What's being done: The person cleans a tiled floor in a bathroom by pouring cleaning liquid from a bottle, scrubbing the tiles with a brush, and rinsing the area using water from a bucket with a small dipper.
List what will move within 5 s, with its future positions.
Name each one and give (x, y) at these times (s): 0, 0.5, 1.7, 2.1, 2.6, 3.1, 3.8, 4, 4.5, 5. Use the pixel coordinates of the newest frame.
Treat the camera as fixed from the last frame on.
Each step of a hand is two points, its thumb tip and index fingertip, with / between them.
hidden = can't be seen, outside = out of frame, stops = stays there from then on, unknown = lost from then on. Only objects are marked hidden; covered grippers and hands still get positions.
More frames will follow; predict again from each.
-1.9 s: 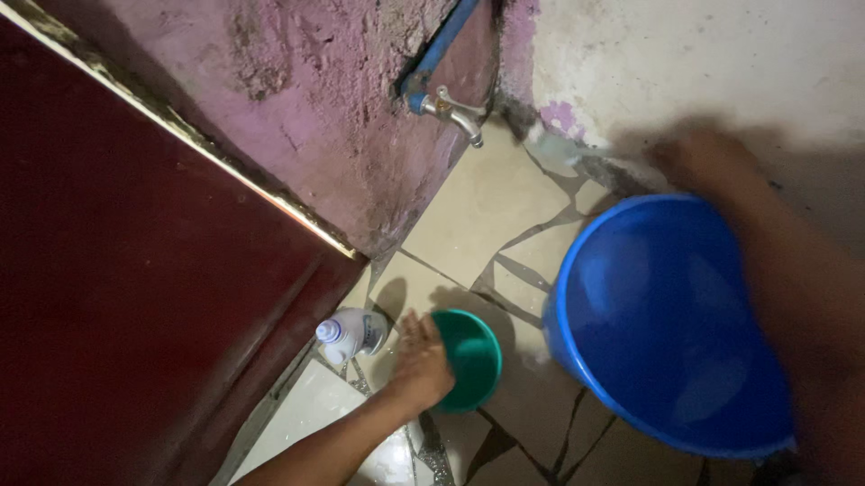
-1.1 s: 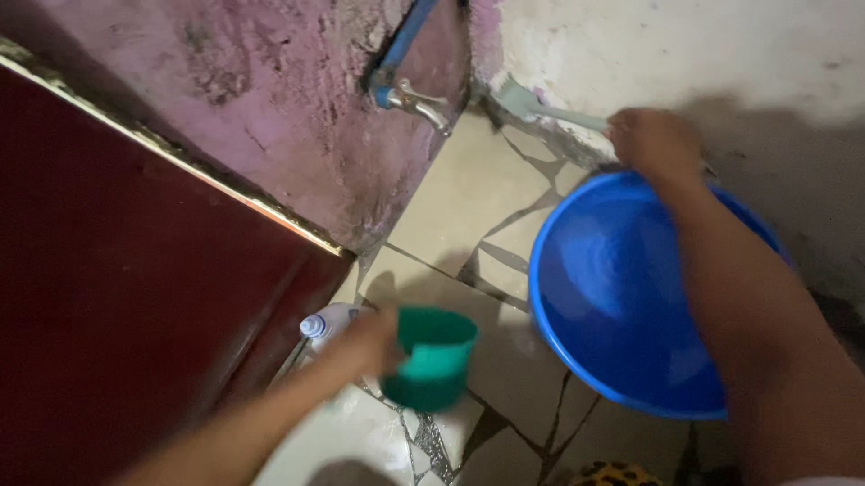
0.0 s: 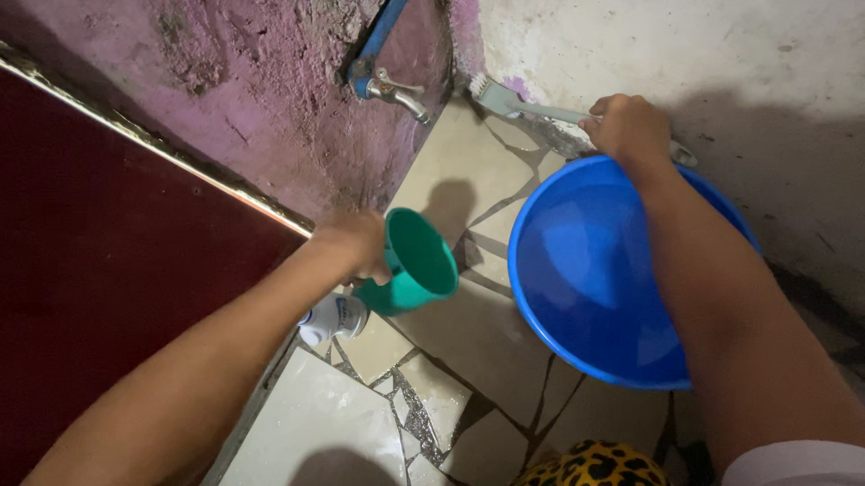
green plastic dipper: (412, 263) (427, 237) (619, 221) (436, 258) (388, 200) (370, 223) (371, 274) (377, 287) (394, 324) (394, 324)
grey long-handled scrub brush: (561, 116) (563, 114) (616, 95) (595, 76) (567, 79) (494, 118) (521, 187) (514, 154) (523, 160) hidden
left hand: (375, 281)/(364, 270) (400, 251)/(392, 267) (546, 249)/(546, 267) (378, 255)/(386, 275) (382, 202)/(387, 210) (398, 252)/(401, 262) (397, 324)/(404, 333) (396, 350)/(409, 355) (405, 387)/(396, 400) (552, 239)/(527, 219)
right hand: (582, 125)/(593, 116) (582, 126)/(596, 114) (665, 110)/(677, 90) (646, 106)/(644, 78) (617, 96)/(599, 79) (518, 124)/(518, 123) (556, 162)/(548, 163) (558, 155)/(550, 153) (562, 155)/(556, 145) (708, 165)/(683, 142)

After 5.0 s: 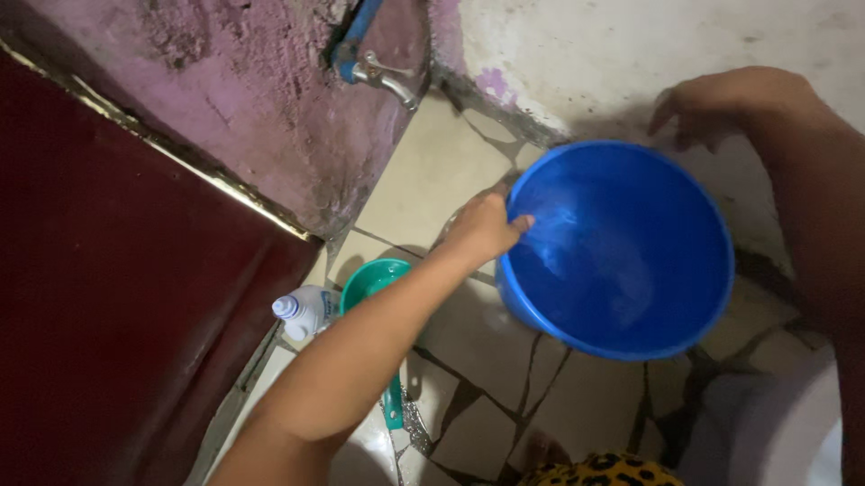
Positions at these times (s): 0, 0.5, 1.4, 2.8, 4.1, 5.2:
green plastic dipper: (373, 290) (373, 290) (373, 290) (379, 331) outside outside
grey long-handled scrub brush: hidden hidden (653, 203) (406, 260) (367, 286) (379, 302)
blue plastic bucket: (615, 251) (617, 254) (499, 166) (439, 156) stops
white cleaning liquid bottle: (307, 311) (307, 311) (307, 311) (307, 311) (307, 311) (347, 346)
left hand: (530, 222)/(506, 203) (515, 214)/(510, 198) (409, 136)/(409, 130) (383, 305)/(360, 294) outside (284, 364)/(304, 357)
right hand: (676, 146)/(652, 126) (742, 223)/(747, 241) (638, 191)/(625, 210) (424, 269)/(420, 259) (392, 297)/(379, 281) (405, 316)/(396, 296)

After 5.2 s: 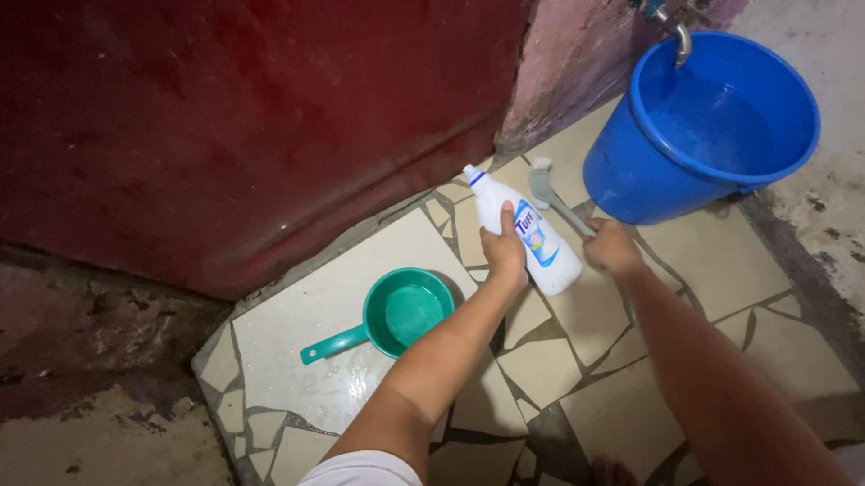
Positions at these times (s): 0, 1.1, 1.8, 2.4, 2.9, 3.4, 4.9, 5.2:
grey long-handled scrub brush: (569, 216) (576, 214) (564, 232) (518, 274) (516, 287) (473, 290) (546, 228) (489, 273)
white cleaning liquid bottle: (524, 234) (509, 301) (403, 190) (386, 202) (383, 205) (367, 208) (339, 250) (341, 250)
left hand: (505, 203)/(503, 215) (547, 285)/(529, 285) (435, 214)/(398, 179) (415, 219)/(381, 197) (414, 224)/(383, 199) (394, 231)/(361, 202) (352, 269)/(329, 240) (353, 267)/(331, 239)
right hand: (587, 238)/(586, 220) (591, 234)/(590, 220) (582, 258)/(565, 244) (560, 301)/(547, 283) (562, 295)/(570, 300) (510, 297)/(498, 289) (575, 250)/(580, 252) (528, 276)/(529, 273)

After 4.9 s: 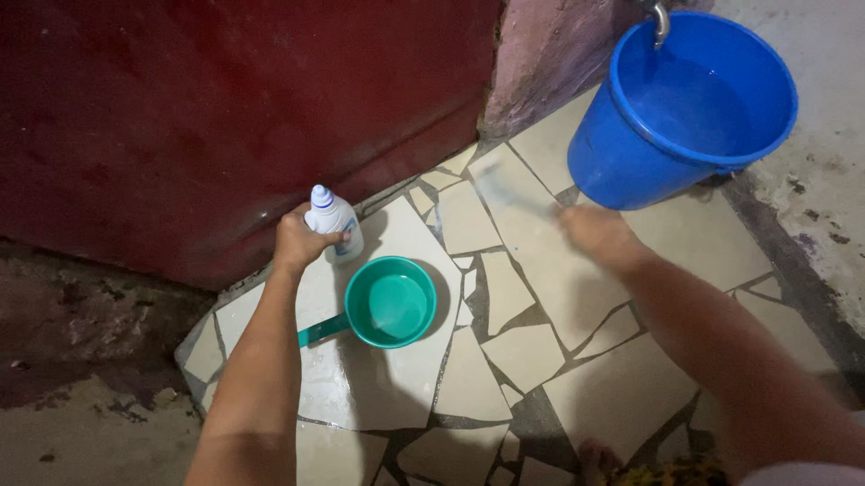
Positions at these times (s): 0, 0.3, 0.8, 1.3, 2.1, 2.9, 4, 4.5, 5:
grey long-handled scrub brush: (534, 205) (478, 248) (478, 223) (492, 181) (532, 171) (470, 194) (495, 196) (468, 196) (455, 195)
white cleaning liquid bottle: (335, 225) (337, 226) (342, 236) (334, 238) (334, 235) (336, 235) (336, 244) stops
left hand: (345, 239)/(325, 212) (347, 239)/(327, 212) (351, 254)/(324, 219) (346, 254)/(320, 221) (346, 252)/(321, 218) (344, 253)/(321, 226) (311, 285)/(287, 253) (436, 227)/(420, 211) (432, 226)/(431, 205)
right hand: (561, 226)/(566, 229) (515, 250)/(517, 249) (496, 228)/(492, 222) (504, 190)/(498, 186) (565, 187)/(545, 170) (473, 180)/(475, 173) (499, 178)/(497, 176) (488, 176)/(480, 178) (463, 187)/(458, 184)

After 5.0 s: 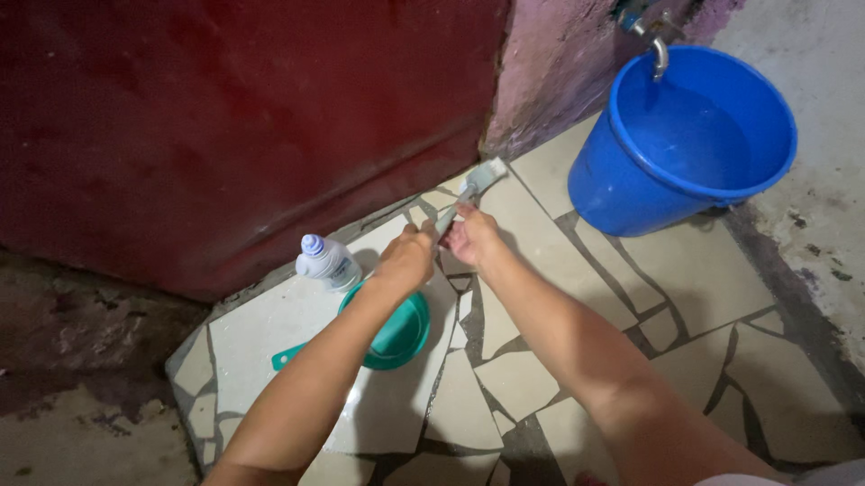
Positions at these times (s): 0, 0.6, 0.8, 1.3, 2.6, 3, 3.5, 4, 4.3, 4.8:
green plastic dipper: (393, 328) (393, 328) (396, 331) (520, 278) stops
grey long-handled scrub brush: (450, 215) (439, 220) (440, 219) (440, 217) (464, 214) (459, 200) (440, 198) (441, 200) (409, 226) (418, 229)
left hand: (426, 248)/(425, 226) (422, 250)/(420, 226) (421, 253)/(419, 233) (422, 248)/(417, 227) (447, 253)/(445, 237) (427, 236)/(446, 210) (424, 217)/(413, 232) (422, 227)/(421, 222) (382, 266)/(387, 252) (396, 271)/(401, 256)
right hand: (458, 206)/(452, 202) (412, 314)/(421, 288) (426, 314)/(422, 311) (544, 251)/(531, 245) (488, 185)/(480, 180) (496, 207)/(491, 205) (491, 217)/(483, 215) (477, 216)/(472, 214) (460, 220)/(455, 218) (448, 233)/(447, 235)

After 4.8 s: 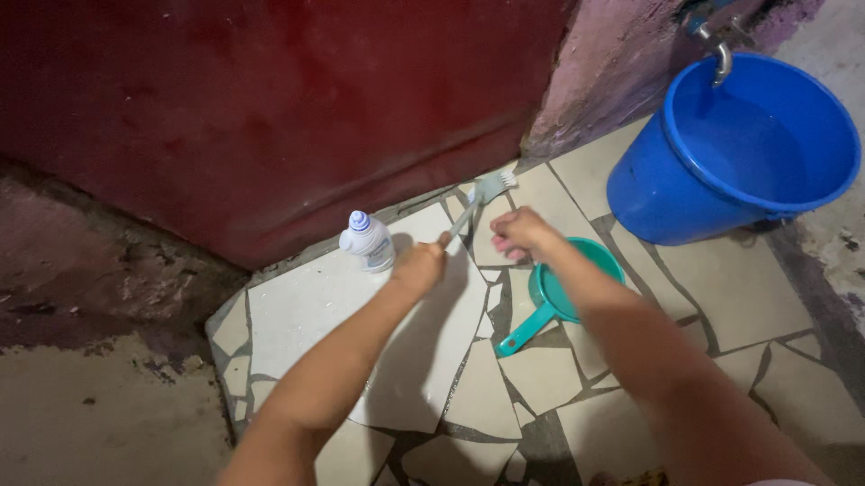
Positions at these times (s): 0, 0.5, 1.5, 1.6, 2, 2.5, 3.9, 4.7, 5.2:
grey long-handled scrub brush: (462, 220) (524, 206) (454, 232) (424, 273) (402, 265) (454, 204) (390, 240) (446, 279) (427, 308)
white cleaning liquid bottle: (368, 242) (368, 242) (297, 253) (288, 254) (254, 288) (222, 295) (208, 294) (242, 271) (274, 263)
left hand: (437, 260)/(443, 246) (453, 278)/(436, 272) (306, 237)/(280, 224) (294, 242)/(266, 228) (260, 277)/(229, 256) (222, 284)/(194, 270) (210, 281)/(176, 268) (247, 264)/(214, 245) (279, 256)/(251, 236)
right hand: (492, 226)/(489, 228) (522, 222)/(531, 221) (467, 244)/(470, 246) (447, 277)/(439, 272) (423, 270)/(422, 265) (453, 215)/(443, 212) (399, 252)/(387, 241) (451, 285)/(441, 281) (448, 300)/(419, 295)

